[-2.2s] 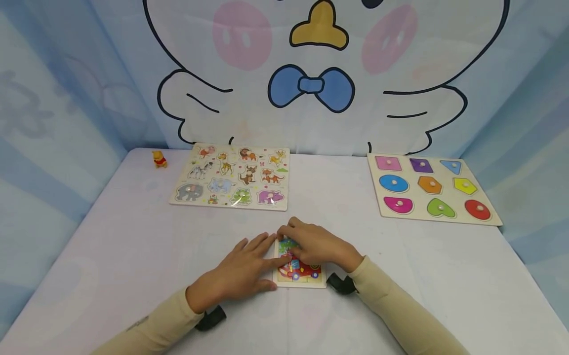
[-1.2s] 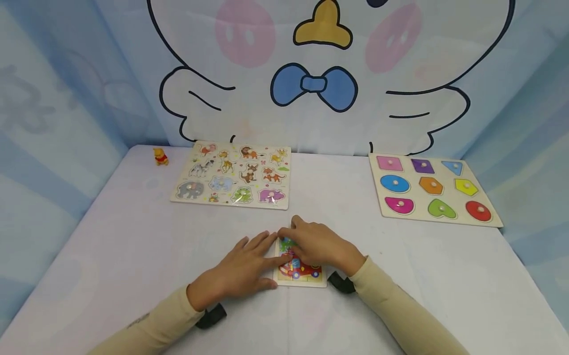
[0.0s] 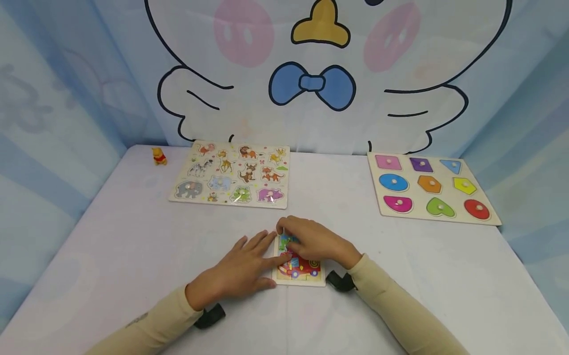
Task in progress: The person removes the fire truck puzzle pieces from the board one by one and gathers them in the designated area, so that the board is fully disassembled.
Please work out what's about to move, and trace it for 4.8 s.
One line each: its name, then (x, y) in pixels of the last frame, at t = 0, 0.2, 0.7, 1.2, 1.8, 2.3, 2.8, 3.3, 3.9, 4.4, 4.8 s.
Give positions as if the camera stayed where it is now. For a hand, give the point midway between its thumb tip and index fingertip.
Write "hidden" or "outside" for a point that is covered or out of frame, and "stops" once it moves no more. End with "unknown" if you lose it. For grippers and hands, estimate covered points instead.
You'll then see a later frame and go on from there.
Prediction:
puzzle piece with green tree: (284, 242) (285, 240) (285, 242) (298, 227) (331, 227) stops
right hand: (284, 240) (284, 240) (283, 241) (297, 227) (330, 226) (328, 228) (328, 228) (328, 228) (298, 240) (295, 246) (295, 246)

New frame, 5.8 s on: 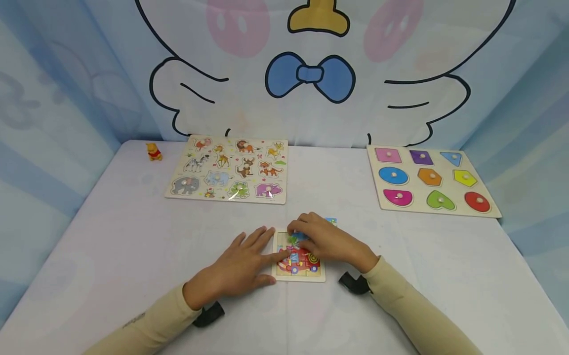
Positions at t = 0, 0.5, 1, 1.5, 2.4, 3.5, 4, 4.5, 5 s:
puzzle piece with sky and leaves: (298, 238) (298, 237) (298, 237) (318, 213) (347, 223) stops
right hand: (294, 239) (293, 239) (295, 238) (316, 217) (347, 223) (345, 223) (345, 222) (323, 226) (306, 243)

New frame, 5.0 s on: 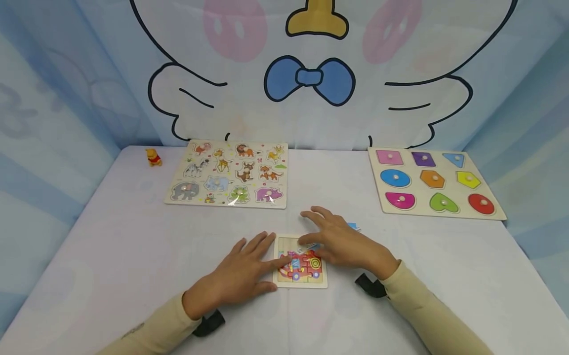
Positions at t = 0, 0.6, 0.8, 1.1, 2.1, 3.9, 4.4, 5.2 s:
puzzle piece with ladder tip: (314, 247) (314, 247) (314, 247) (314, 244) (313, 243) (368, 228) stops
right hand: (308, 248) (312, 245) (310, 245) (309, 245) (308, 246) (363, 229) stops

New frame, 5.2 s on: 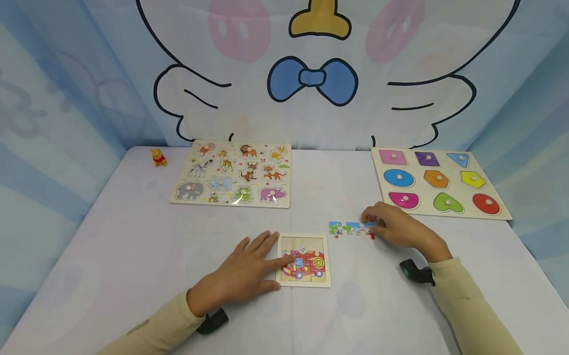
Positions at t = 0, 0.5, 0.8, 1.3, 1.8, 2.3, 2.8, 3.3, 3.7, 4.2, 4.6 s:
puzzle piece with truck windshield: (289, 256) (289, 256) (289, 256) (289, 256) (289, 256) (289, 256) (288, 259) (287, 259) (287, 259) (288, 259) (300, 240)
right hand: (366, 228) (362, 218) (330, 226) (294, 256) (292, 257) (292, 255) (292, 254) (287, 253) (286, 254) (285, 255) (300, 239)

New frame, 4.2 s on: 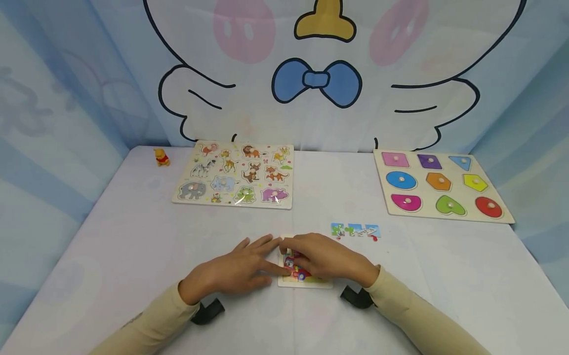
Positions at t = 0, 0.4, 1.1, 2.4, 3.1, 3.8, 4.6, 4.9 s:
puzzle piece with truck windshield: (290, 260) (302, 241) (340, 248) (339, 248) (340, 247) hidden hidden hidden
right hand: (287, 256) (303, 240) (337, 248) (337, 244) (334, 239) (300, 258) stops

